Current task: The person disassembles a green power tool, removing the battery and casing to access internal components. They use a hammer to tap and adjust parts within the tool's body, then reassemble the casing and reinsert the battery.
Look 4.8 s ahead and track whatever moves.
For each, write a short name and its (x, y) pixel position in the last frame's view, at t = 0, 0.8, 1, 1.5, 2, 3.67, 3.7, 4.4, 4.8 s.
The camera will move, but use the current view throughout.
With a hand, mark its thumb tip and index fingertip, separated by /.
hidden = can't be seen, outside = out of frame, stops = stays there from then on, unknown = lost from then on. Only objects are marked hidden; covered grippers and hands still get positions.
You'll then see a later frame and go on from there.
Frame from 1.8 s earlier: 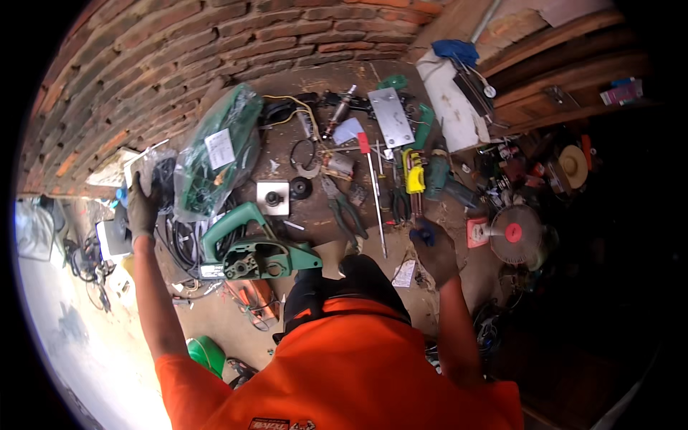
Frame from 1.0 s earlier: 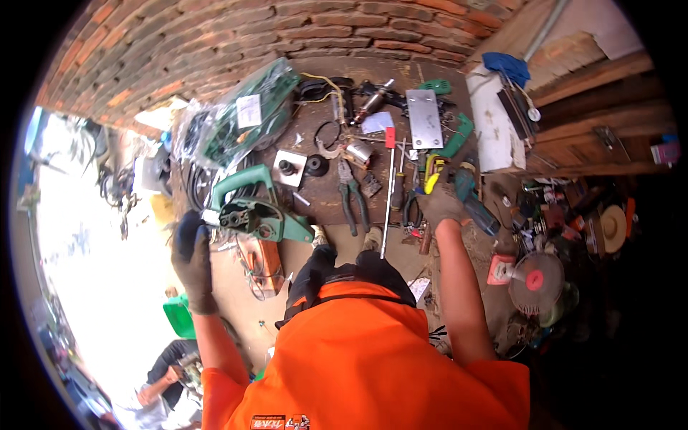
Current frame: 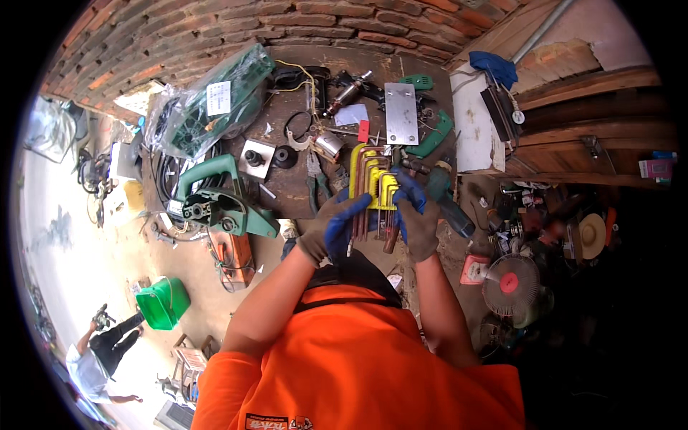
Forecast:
hex key set in yellow holder: (375, 189) (277, 218) (246, 229) (202, 261) (190, 260) (190, 256) (189, 256) (192, 213) (190, 211)
small metal hex key: hidden hidden hidden hidden hidden (223, 222) (221, 221) (210, 225) (209, 225)
left hand: (364, 198)/(374, 190) (289, 234)/(290, 222) (263, 248)/(264, 233) (224, 281)/(226, 266) (213, 280)/(215, 264) (209, 272)/(209, 258) (208, 272)/(208, 258) (204, 231)/(204, 213) (205, 226)/(203, 209)
right hand: (397, 195)/(396, 173) (312, 230)/(316, 207) (286, 243)/(288, 219) (237, 274)/(239, 254) (225, 267)/(227, 253) (227, 220)/(214, 213) (226, 220)/(213, 215) (213, 225)/(214, 204) (210, 224)/(216, 216)

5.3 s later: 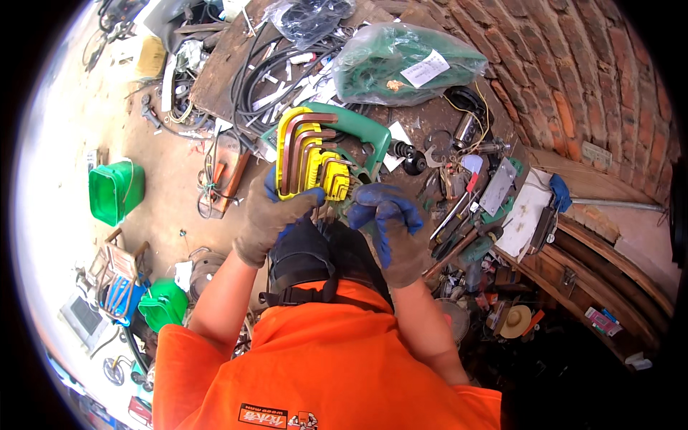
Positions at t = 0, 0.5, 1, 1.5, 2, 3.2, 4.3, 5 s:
hex key set in yellow holder: (312, 167) (312, 170) (301, 164) (295, 158) (282, 152) (321, 219) (214, 79) (214, 79)
green power tool housing: (350, 154) (350, 154) (350, 154) (350, 154) (350, 154) (350, 154) (331, 152) (334, 150)
small metal hex key: (358, 219) (356, 219) (352, 185) hidden hidden hidden hidden hidden
left hand: (318, 193)/(315, 166) (317, 196)/(313, 168) (305, 191)/(303, 160) (303, 185)/(304, 166) (294, 181)/(291, 164) (342, 261)/(341, 233) (338, 201)/(363, 176) (353, 202)/(368, 182)
right hand: (387, 210)/(369, 195) (389, 213)/(364, 211) (358, 202)/(359, 194) (351, 217)/(356, 206) (358, 224)/(374, 178) (413, 305)/(424, 268) (357, 203)/(364, 212) (368, 228)/(382, 216)

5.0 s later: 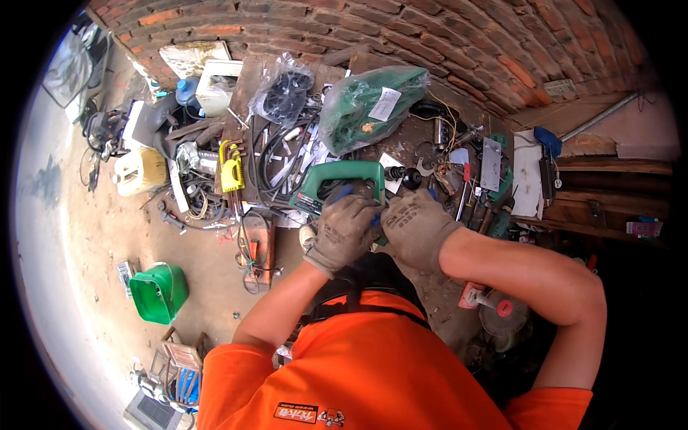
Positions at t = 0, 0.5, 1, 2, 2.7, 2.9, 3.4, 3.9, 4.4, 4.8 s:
left hand: (374, 228)/(379, 208) (375, 227)/(381, 210) (377, 221)/(378, 210) (377, 227)/(382, 210) (380, 224)/(385, 209) (381, 225)/(385, 209) (382, 224)/(385, 213) (386, 224)/(387, 210) (377, 236)/(371, 192) (374, 233)/(365, 200)
right hand: (392, 241)/(399, 229) (390, 213)/(390, 248) (406, 231)/(406, 228) (400, 251)/(410, 242) (399, 207)/(383, 228) (399, 209)/(386, 232) (402, 213)/(389, 234) (417, 243)/(417, 231) (388, 235)/(386, 209) (391, 236)/(388, 213)

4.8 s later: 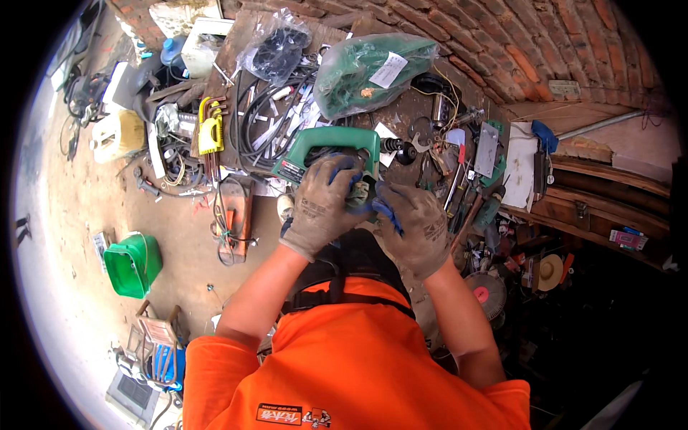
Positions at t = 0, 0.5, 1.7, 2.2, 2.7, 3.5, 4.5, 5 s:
small metal hex key: (371, 193) hidden (369, 212) (361, 207) (360, 205) (361, 205) (386, 174) (374, 184)
left hand: (363, 207)/(357, 170) (365, 204)/(355, 171) (363, 211)/(355, 155) (358, 213)/(353, 160) (350, 215)/(355, 167) (352, 214)/(354, 171) (361, 212)/(332, 153) (351, 196)/(338, 158)
right hand: (385, 212)/(384, 187) (426, 193)/(427, 184) (376, 220)/(374, 219) (374, 216)/(373, 214) (360, 218)/(359, 221) (363, 218)/(369, 214) (397, 171)/(398, 163) (323, 188)/(335, 181)

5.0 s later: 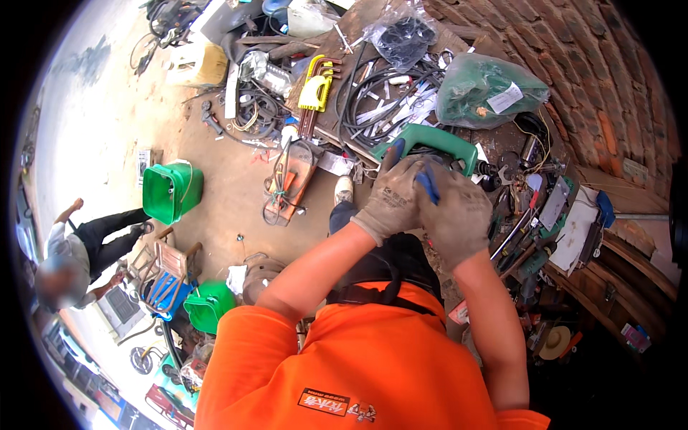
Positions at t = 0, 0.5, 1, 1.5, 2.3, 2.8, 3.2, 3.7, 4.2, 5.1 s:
green power tool housing: (425, 161) (426, 159) (435, 174) (433, 177) (429, 169) (434, 177) (434, 176) (430, 175) (433, 179) (436, 176)
small metal hex key: (460, 199) (447, 204) (433, 210) (464, 215) (457, 215) (451, 215) (462, 172) hidden hidden (464, 172)
left hand: (434, 202)/(436, 161) (434, 209)/(436, 157) (436, 205)/(438, 157) (443, 219)/(434, 156) (429, 187)/(432, 158) (438, 215)/(431, 155) (438, 216)/(432, 156) (425, 192)/(426, 155) (438, 219)/(432, 157) (439, 215)/(434, 156)
right hand: (419, 186)/(430, 183) (436, 173)/(442, 152) (418, 230)/(426, 217) (477, 234)/(485, 229) (409, 193)/(425, 175) (457, 241)/(464, 234) (470, 166)/(476, 161) (402, 212)/(420, 198) (502, 204)/(497, 205) (470, 164)/(478, 167)

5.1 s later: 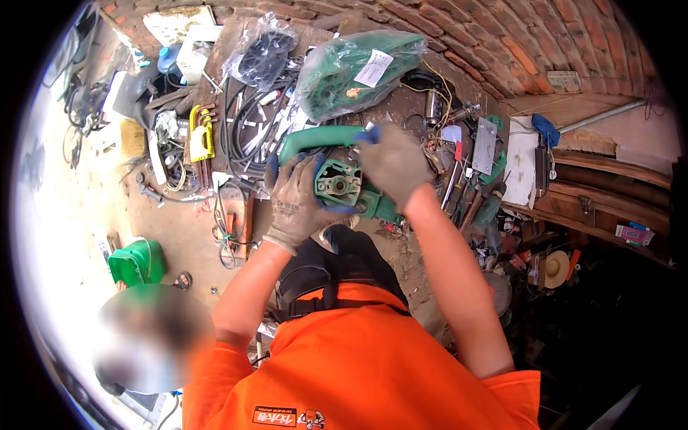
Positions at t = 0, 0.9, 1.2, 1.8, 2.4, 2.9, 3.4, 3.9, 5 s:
small metal hex key: (355, 159) (358, 159) (359, 160) (361, 161) (382, 195) (377, 187) (372, 180) (353, 203) (348, 160)
left hand: (351, 209)/(320, 156) (351, 208)/(319, 157) (328, 195)/(313, 157) (353, 207)/(321, 156) (354, 208)/(320, 157) (339, 205)/(315, 157) (355, 209)/(321, 156) (347, 206)/(317, 158) (349, 211)/(320, 157)
right hand: (356, 149)/(369, 148) (366, 143)/(376, 139) (304, 208)/(313, 195) (368, 150)/(375, 147) (398, 206)/(405, 192) (309, 203)/(317, 187) (396, 176)/(401, 169) (342, 236)/(341, 219) (363, 196)/(366, 165)

